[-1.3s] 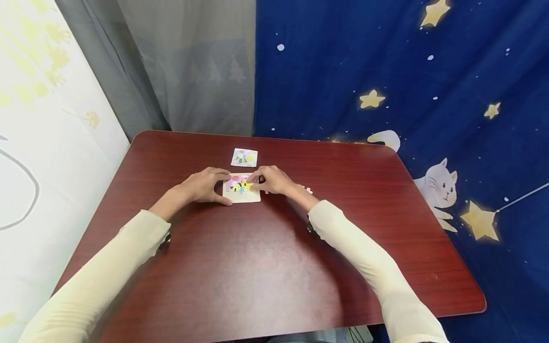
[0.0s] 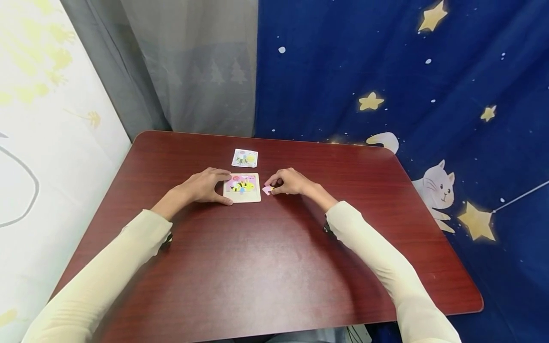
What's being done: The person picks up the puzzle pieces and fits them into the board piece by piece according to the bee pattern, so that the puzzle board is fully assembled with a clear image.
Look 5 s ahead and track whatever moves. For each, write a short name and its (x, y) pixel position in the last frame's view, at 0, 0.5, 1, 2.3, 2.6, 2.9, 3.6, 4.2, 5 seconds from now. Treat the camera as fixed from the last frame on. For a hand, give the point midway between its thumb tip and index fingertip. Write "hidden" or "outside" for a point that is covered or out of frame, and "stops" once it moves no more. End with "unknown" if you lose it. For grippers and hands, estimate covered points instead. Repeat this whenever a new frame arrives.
pink corner puzzle piece: (268, 190) (268, 190) (267, 191) (249, 190) (241, 191) (236, 192) (231, 194) stops
right hand: (263, 189) (262, 186) (259, 192) (244, 191) (236, 192) (230, 192) (223, 195) (224, 195) (228, 194)

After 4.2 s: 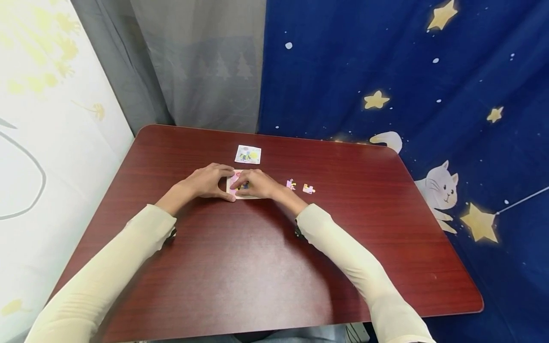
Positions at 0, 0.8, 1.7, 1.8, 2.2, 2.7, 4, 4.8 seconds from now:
pink puzzle piece with dark markings: (291, 185) (291, 185) (291, 185) (291, 185) (291, 185) (291, 185) (281, 188) (277, 187)
right hand: (227, 191) (231, 190) (261, 181) (265, 181) (279, 180) (284, 185) (276, 187) (274, 186)

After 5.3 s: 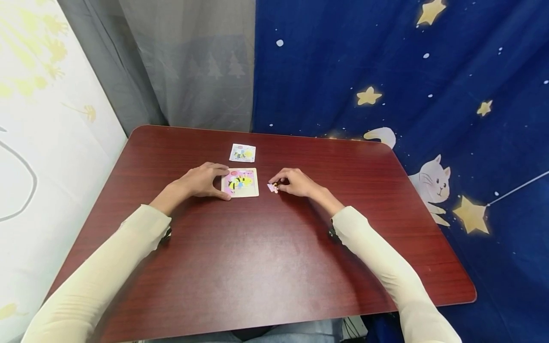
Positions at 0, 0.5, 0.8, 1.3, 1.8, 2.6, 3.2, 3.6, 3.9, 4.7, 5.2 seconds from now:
pink puzzle piece with dark markings: (274, 188) (272, 185) (273, 186) (271, 186) (263, 185) (250, 186) (244, 187) (241, 187) stops
right hand: (269, 185) (266, 187) (266, 186) (264, 187) (257, 184) (244, 187) (236, 188) stops

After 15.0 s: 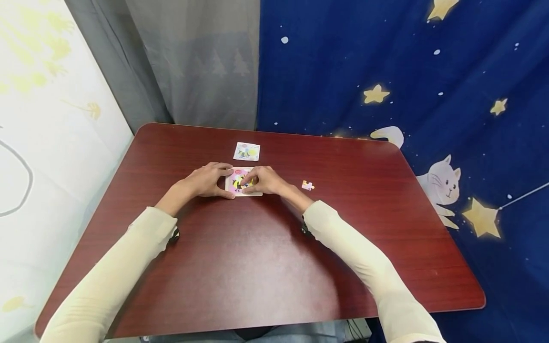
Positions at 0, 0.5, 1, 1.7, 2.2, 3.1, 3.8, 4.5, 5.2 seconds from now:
pink and yellow puzzle piece: (308, 186) (308, 186) (308, 186) (308, 186) (307, 186) (293, 183) (286, 185) (270, 182) (258, 185)
right hand: (237, 189) (242, 186) (258, 181) (289, 180) (298, 187) (286, 183) (279, 185) (263, 181) (252, 185)

